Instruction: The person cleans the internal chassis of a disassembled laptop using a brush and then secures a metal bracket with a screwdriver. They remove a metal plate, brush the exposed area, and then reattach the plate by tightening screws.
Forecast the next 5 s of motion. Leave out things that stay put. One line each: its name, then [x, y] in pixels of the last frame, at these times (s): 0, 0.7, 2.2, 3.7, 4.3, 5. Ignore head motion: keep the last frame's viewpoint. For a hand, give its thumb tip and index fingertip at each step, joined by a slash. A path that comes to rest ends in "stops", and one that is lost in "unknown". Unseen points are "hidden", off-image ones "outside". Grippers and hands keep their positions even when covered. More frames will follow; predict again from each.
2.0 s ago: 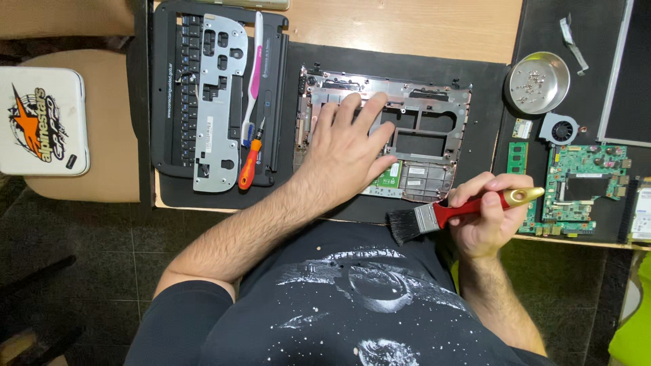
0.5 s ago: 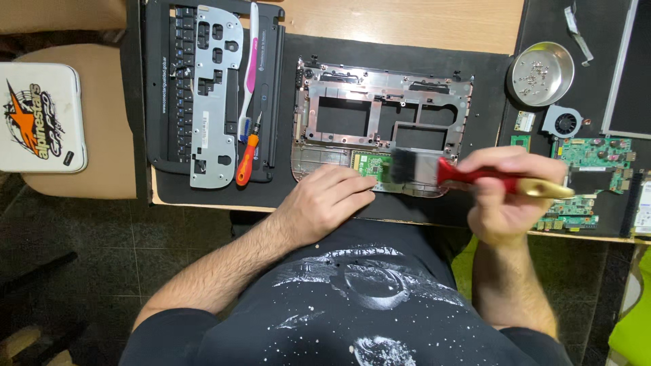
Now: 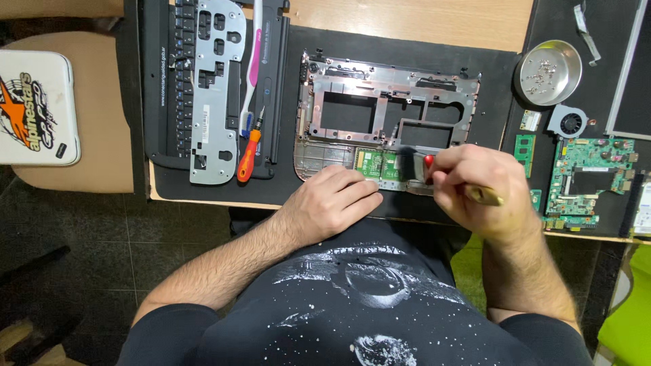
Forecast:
red-handled paintbrush: [435, 169] [470, 163] [456, 176] [454, 176] [454, 176] [464, 173]
thin black ribbon cable: [392, 138] [392, 138] hidden hidden hidden [364, 201]
left hand: [375, 205]/[377, 197] [391, 187]/[381, 161] [373, 151]/[389, 131] [392, 144]/[389, 150] [382, 176]/[399, 163] [366, 194]/[386, 165]
right hand: [431, 168]/[450, 189] [503, 151]/[518, 145] [486, 156]/[492, 148] [486, 155]/[492, 149] [487, 154]/[493, 148] [502, 149]/[507, 142]

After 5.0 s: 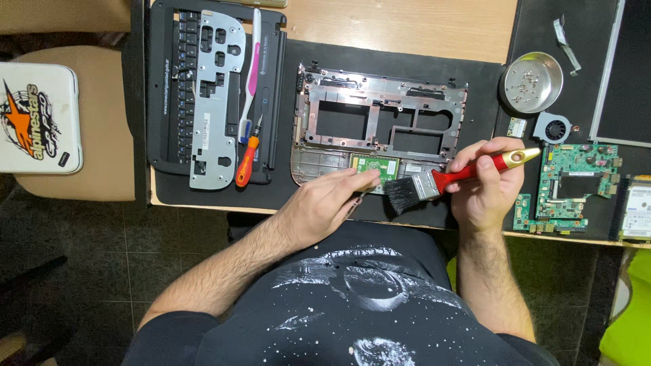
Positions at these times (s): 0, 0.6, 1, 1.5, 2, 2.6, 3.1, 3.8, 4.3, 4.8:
red-handled paintbrush: [453, 177] [456, 176] [464, 169] [422, 167] [398, 172] [386, 169] [414, 170] [389, 169] [396, 169] [411, 170]
thin black ribbon cable: [357, 204] [365, 209] [356, 217] [354, 219] [357, 220] stops
left hand: [359, 197]/[377, 169] [375, 191]/[381, 188] [367, 197]/[375, 190] [363, 197]/[369, 197] [364, 202]/[367, 202] stops
right hand: [487, 153]/[492, 147] [494, 155]/[493, 148] [505, 176]/[506, 156] [434, 185]/[447, 159] [402, 182]/[415, 180] [393, 183]/[406, 187] [417, 176]/[425, 172] [397, 180]/[406, 174] [408, 182]/[422, 177] [422, 181]/[430, 172]

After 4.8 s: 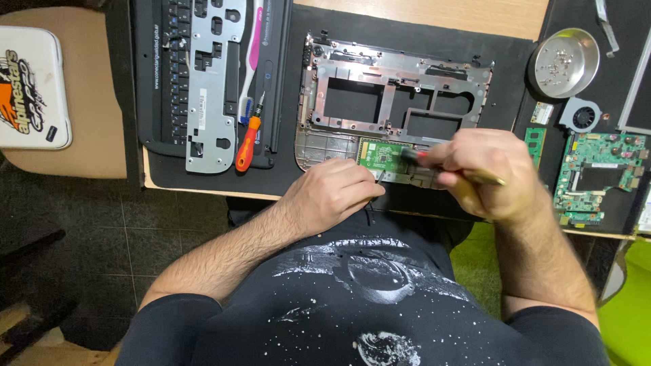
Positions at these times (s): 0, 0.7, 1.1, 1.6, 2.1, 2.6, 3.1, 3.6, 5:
red-handled paintbrush: [432, 161] [411, 159] [413, 159] [485, 183] [407, 168] [254, 106] [161, 84] [165, 78] [165, 81]
thin black ribbon cable: [370, 211] [369, 210] [369, 211] [381, 160] [386, 148] [392, 136] stops
left hand: [376, 194]/[379, 191] [376, 193]/[375, 193] [376, 193]/[376, 193] [381, 176]/[383, 148] [390, 179]/[404, 174] [259, 122]/[266, 118] [167, 91]/[163, 89] [168, 86]/[152, 75] [381, 183]/[387, 172]
right hand: [444, 174]/[454, 164] [417, 166]/[423, 164] [424, 175]/[434, 172] [519, 207]/[531, 196] [394, 207]/[381, 209] [391, 212]/[397, 195] [407, 191]/[410, 189] [393, 187]/[393, 176] [397, 179]/[394, 165]

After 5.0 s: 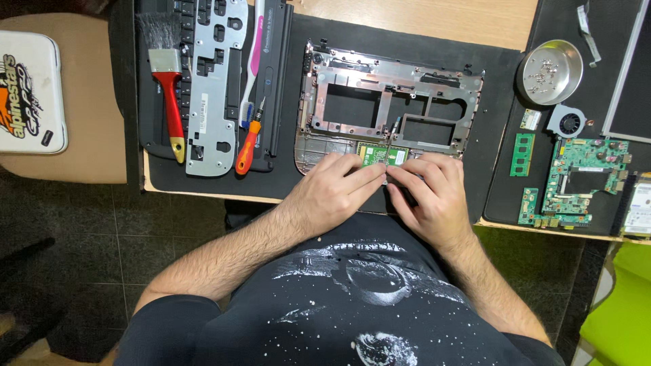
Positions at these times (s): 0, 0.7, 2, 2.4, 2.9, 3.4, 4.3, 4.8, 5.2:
thin black ribbon cable: [390, 144] [389, 143] [392, 140] [393, 137] [389, 134] [390, 132] [391, 129] [388, 133] [391, 136]
right hand: [391, 182]/[389, 169] [391, 181]/[389, 172] [402, 166]/[392, 155] [401, 164]/[390, 151] [400, 157]/[391, 146] [398, 157]/[390, 143] [395, 151]/[391, 144] [399, 152]/[392, 148] [425, 173]/[419, 169]

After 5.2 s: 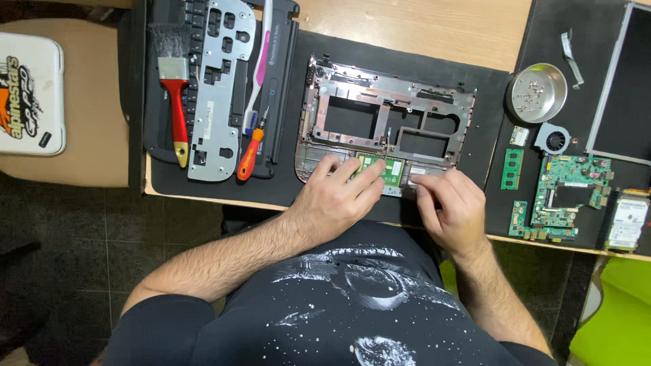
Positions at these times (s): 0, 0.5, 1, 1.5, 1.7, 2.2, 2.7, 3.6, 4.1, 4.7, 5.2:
silver metal bracket plate: [221, 89] [221, 89] [225, 90] [226, 81] [226, 77] [387, 168] [402, 184] [379, 175] [372, 174] stops
left hand: [379, 188]/[382, 180] [303, 164]/[290, 177] [232, 110]/[207, 79] [231, 91]/[205, 68] [230, 78]/[202, 59] [376, 171]/[376, 176] [390, 181]/[394, 173] [323, 188]/[296, 150] [321, 183]/[296, 152] [316, 180]/[297, 167] [318, 179]/[309, 167]
right hand: [420, 183]/[415, 180] [430, 178]/[436, 177] [421, 184]/[420, 190] [424, 185]/[423, 193] [424, 185]/[423, 193] [435, 205]/[496, 165] [418, 201]/[424, 186] [420, 207]/[437, 187] [417, 202]/[429, 183] [413, 198]/[424, 185] [433, 195]/[443, 192]

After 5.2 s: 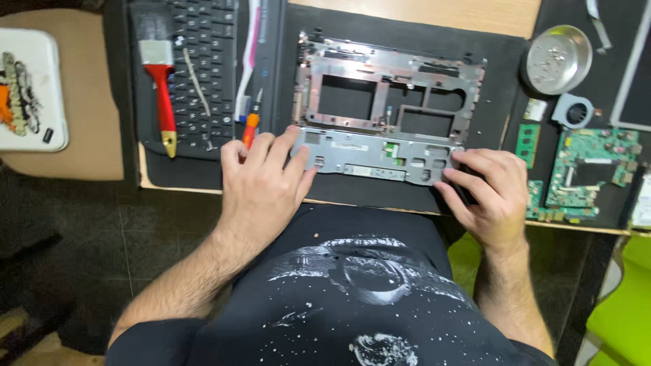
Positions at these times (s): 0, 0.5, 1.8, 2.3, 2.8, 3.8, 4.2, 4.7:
orange screwdriver: [249, 131] [249, 131] [249, 131] [249, 131] [249, 131] [247, 137] [333, 168] [489, 175]
left hand: [314, 165]/[303, 153] [320, 165]/[310, 147] [318, 162]/[314, 144] [318, 171]/[318, 144] [315, 172]/[313, 150] [251, 144]/[236, 146] [337, 170]/[333, 168] [394, 187]/[383, 171]
right hand: [437, 178]/[447, 174] [434, 180]/[450, 176] [432, 180]/[441, 173] [430, 180]/[440, 170] [424, 183]/[436, 159] [426, 175]/[434, 162] [390, 191]/[383, 189] [470, 160]/[486, 156]

